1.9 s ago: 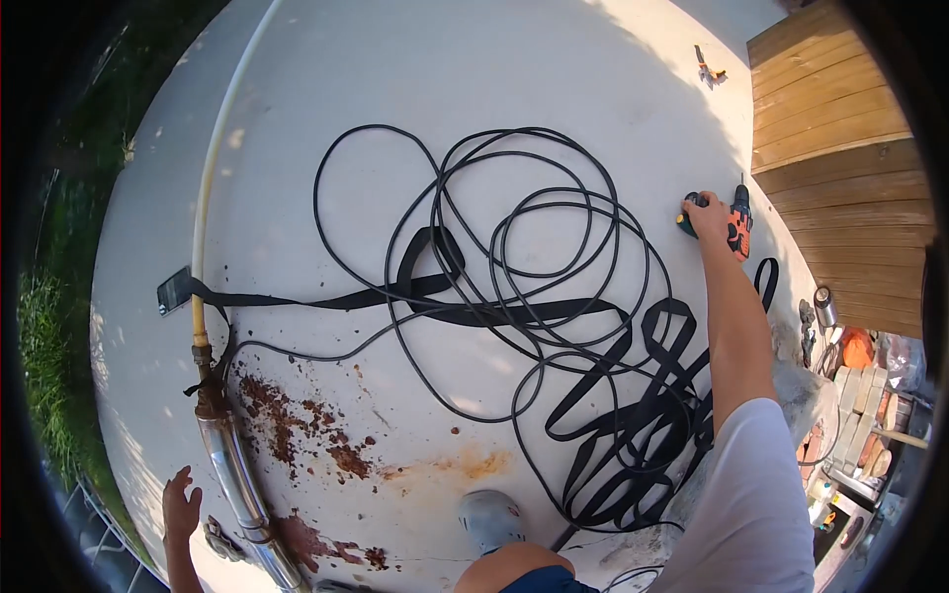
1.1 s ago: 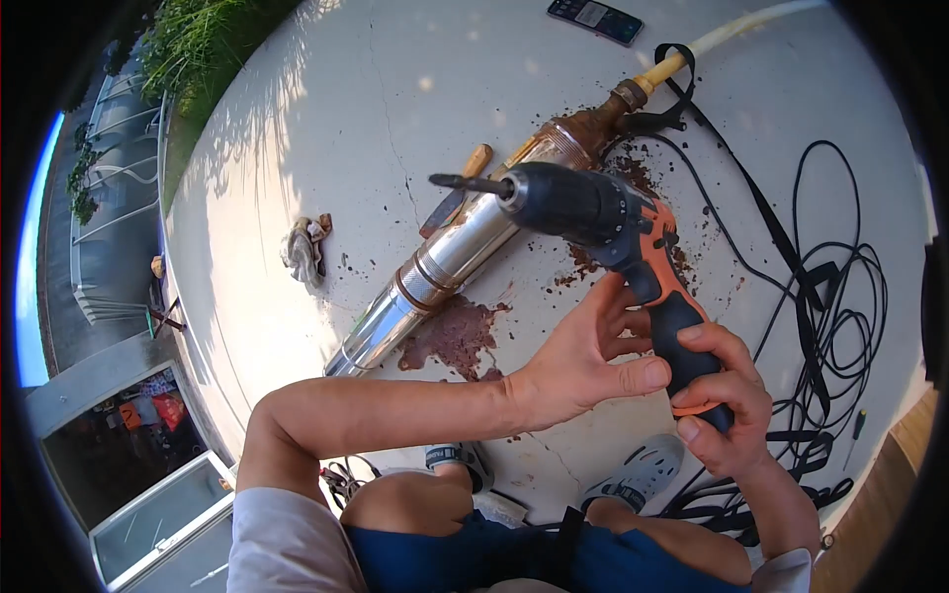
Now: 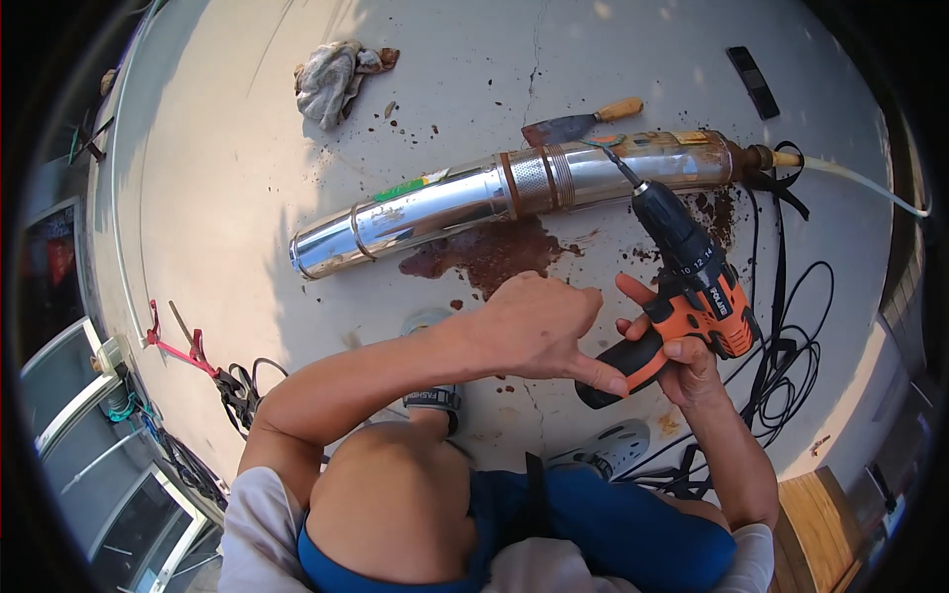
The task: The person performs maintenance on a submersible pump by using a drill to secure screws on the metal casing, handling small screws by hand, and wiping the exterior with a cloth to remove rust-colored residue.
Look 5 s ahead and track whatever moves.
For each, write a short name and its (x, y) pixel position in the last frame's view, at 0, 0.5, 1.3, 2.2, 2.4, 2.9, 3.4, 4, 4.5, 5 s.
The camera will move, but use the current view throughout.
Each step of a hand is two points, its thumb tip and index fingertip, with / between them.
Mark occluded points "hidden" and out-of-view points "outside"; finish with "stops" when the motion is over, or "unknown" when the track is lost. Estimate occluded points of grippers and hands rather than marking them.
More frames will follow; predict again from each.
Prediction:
orange and black cordless drill: (706, 301) (620, 343) (609, 304) (584, 314) (582, 314) (548, 323) (542, 337) (527, 340) stops
left hand: (607, 380)/(567, 310) (444, 236)/(445, 169) (433, 218)/(447, 154) stops
right hand: (677, 349)/(653, 275) (602, 379)/(599, 354) (583, 329)/(585, 294) (554, 324)/(562, 291) (554, 323)/(562, 291) (502, 349)/(507, 335) (504, 345)/(511, 336) (525, 342)/(534, 313) stops

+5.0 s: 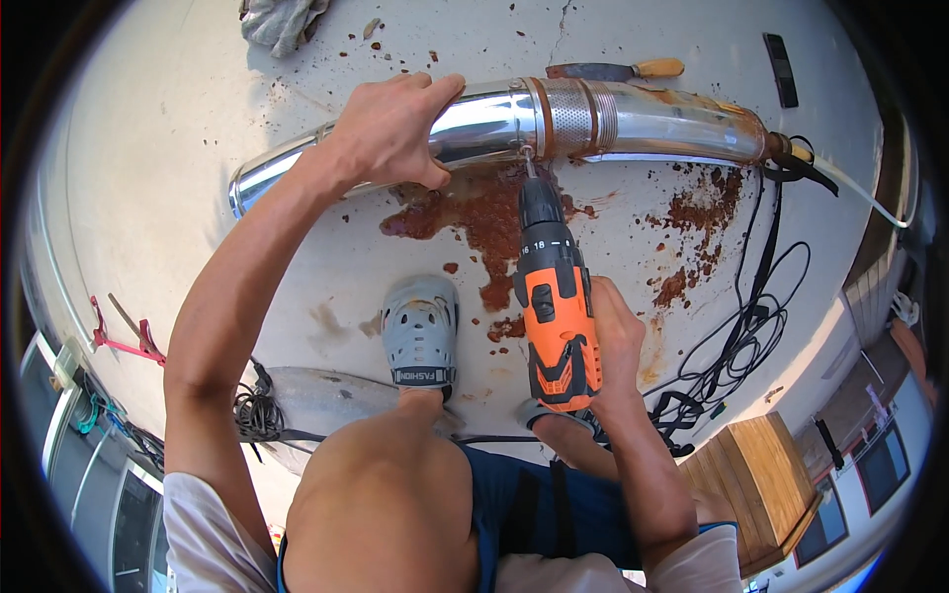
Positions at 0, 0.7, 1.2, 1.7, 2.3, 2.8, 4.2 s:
orange and black cordless drill: (558, 317) (592, 304) (598, 307) (600, 307) (601, 306) (594, 307) (568, 315)
right hand: (554, 320)/(568, 294) (538, 335)/(547, 318) (531, 322)/(542, 315) (538, 316)/(550, 300) (543, 314)/(554, 281) (531, 315)/(547, 285) (528, 322)/(592, 255)

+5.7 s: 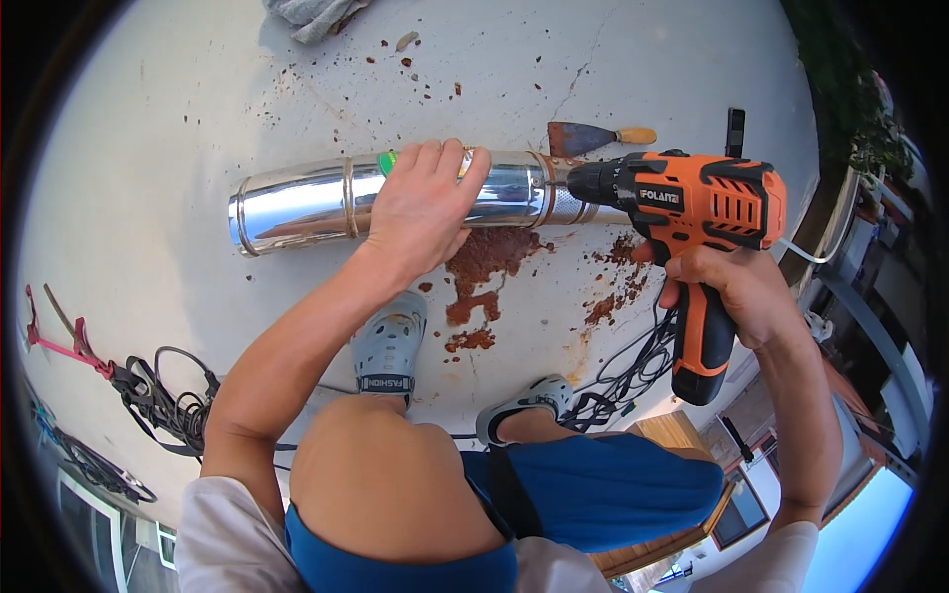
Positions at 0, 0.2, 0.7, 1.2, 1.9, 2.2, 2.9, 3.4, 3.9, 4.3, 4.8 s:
orange and black cordless drill: (694, 205) (679, 201) (680, 195) (683, 196) (657, 164) (667, 162) (694, 84) (580, 40) (602, 38) stops
stainless steel submersible pump: (519, 190) (516, 191) (512, 189) (512, 190) (503, 191) (510, 190) (511, 186) (494, 192) (501, 188) (495, 185) (492, 188)
small metal screw: (543, 184) (543, 184) (543, 184) (543, 184) (543, 184) (543, 184) (543, 184) (543, 184) (543, 184) (527, 182) (513, 172)
left hand: (453, 224)/(478, 158) (450, 226)/(477, 154) (450, 206)/(471, 158) (450, 215)/(474, 157) (453, 211)/(476, 155) (451, 216)/(474, 156) (444, 227)/(474, 150) (420, 238)/(464, 149) (422, 238)/(465, 144) (433, 223)/(470, 140) (437, 222)/(471, 145)
right hand: (678, 268)/(653, 235) (665, 260)/(643, 229) (665, 260)/(644, 228) (669, 266)/(644, 231) (658, 239)/(642, 222) (669, 235)/(643, 213) (691, 106)/(688, 50) (605, 41)/outside (624, 96)/(629, 65) (532, 190)/(547, 171) (526, 178)/(529, 164)

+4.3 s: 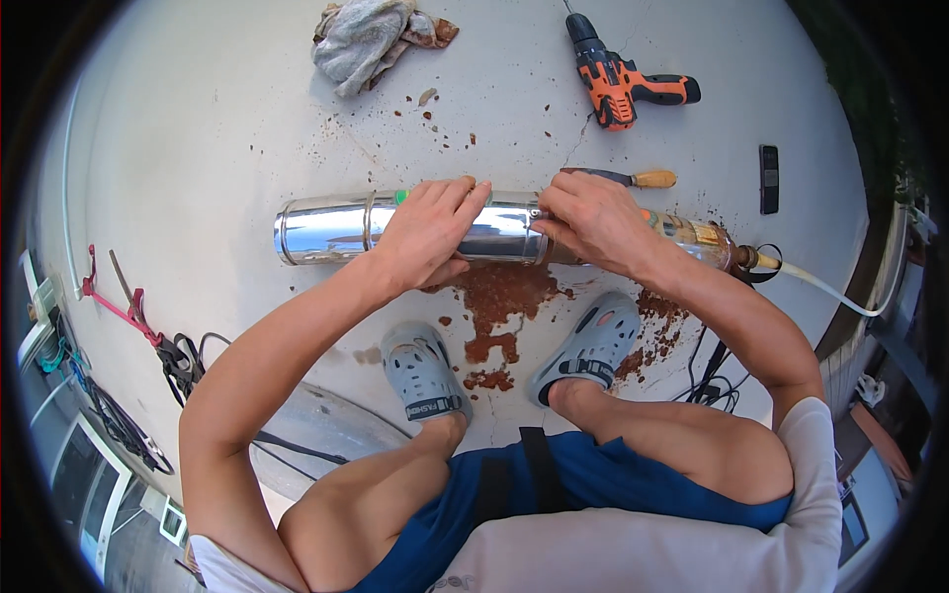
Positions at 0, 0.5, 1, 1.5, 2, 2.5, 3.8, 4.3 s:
stainless steel submersible pump: (512, 227) (509, 229) (516, 231) (523, 232) (518, 233) (519, 235) (526, 211) (525, 212)
small metal screw: (532, 221) (524, 213) (522, 143) (519, 86) (635, 37) (620, 37) hidden hidden
right hand: (541, 230)/(554, 212) (539, 220)/(542, 208) (534, 222)/(524, 213) (525, 81)/(521, 80) (638, 40)/(636, 39) (629, 40)/(623, 33) (546, 253)/(549, 244) (551, 257)/(539, 246)

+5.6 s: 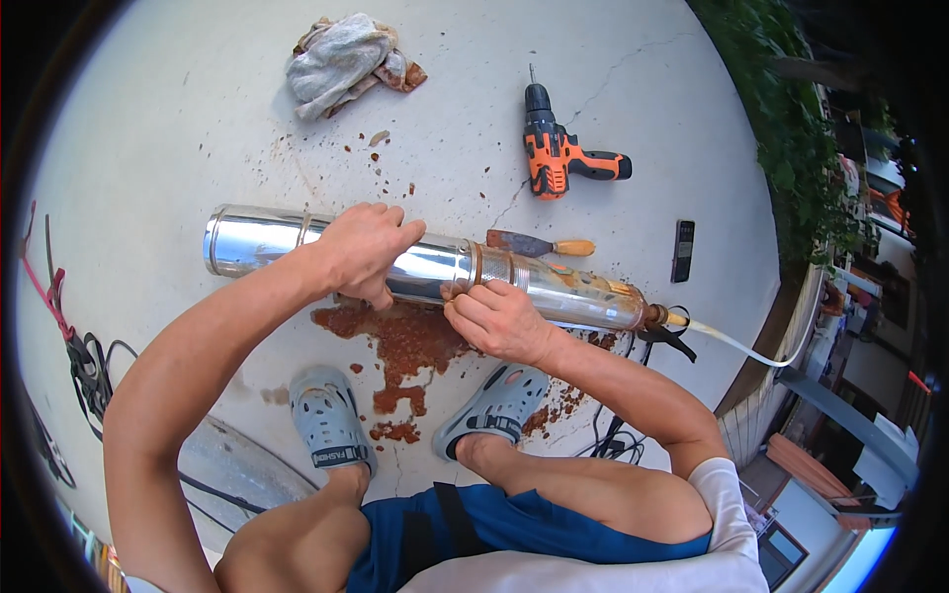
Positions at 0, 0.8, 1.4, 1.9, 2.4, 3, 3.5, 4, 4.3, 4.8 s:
small metal screw: (448, 296) (452, 295) (452, 292) (450, 293) (449, 290) (451, 291) (451, 289) (449, 290) (451, 290) (515, 201)
right hand: (466, 318)/(453, 307) (470, 315)/(458, 303) (473, 318)/(457, 303) (471, 318)/(456, 307) (469, 318)/(451, 306) (472, 319)/(457, 306) (471, 318)/(455, 304) (469, 317)/(453, 303) (472, 317)/(455, 301) (521, 212)/(523, 201)

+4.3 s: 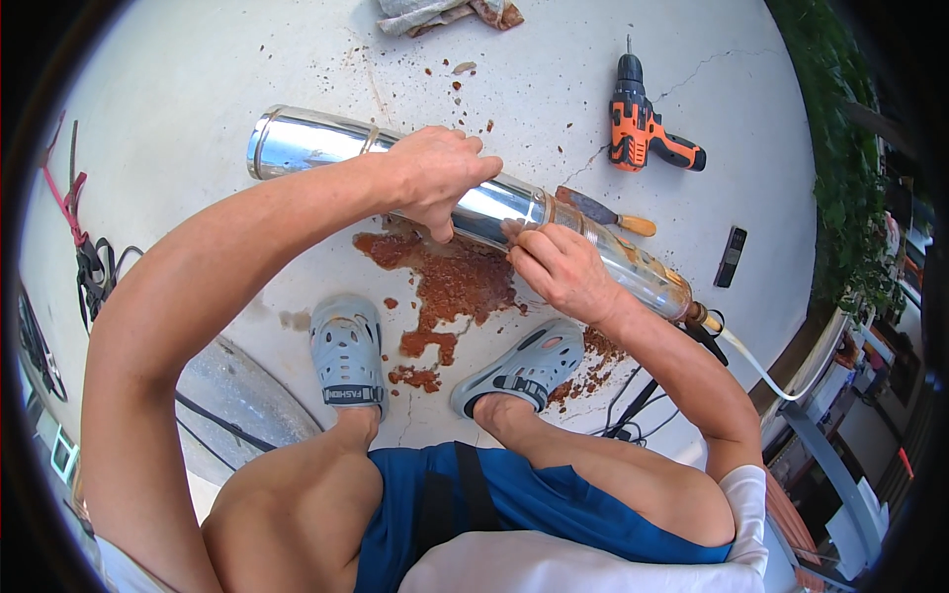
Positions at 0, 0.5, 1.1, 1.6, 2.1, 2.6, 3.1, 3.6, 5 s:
stainless steel submersible pump: (512, 212) (508, 221) (503, 226) (503, 227) (512, 226) (495, 228) (491, 220) (495, 227) (511, 204)
small metal screw: (513, 237) (598, 161) (655, 99) hidden hidden hidden hidden hidden hidden
left hand: (435, 228)/(473, 174) (428, 234)/(475, 177) (422, 242)/(479, 179) (424, 244)/(479, 179) (407, 250)/(468, 152) (370, 229)/(415, 167) (372, 218)/(411, 159) (272, 99)/(270, 162) (278, 81)/(284, 95)
right hand: (529, 270)/(515, 250) (602, 173)/(606, 163) (661, 105)/(660, 102) (687, 97)/(683, 93) (633, 246)/(628, 215) (582, 302)/(592, 244) (582, 292)/(584, 239) (588, 296)/(591, 237) (587, 285)/(610, 219)

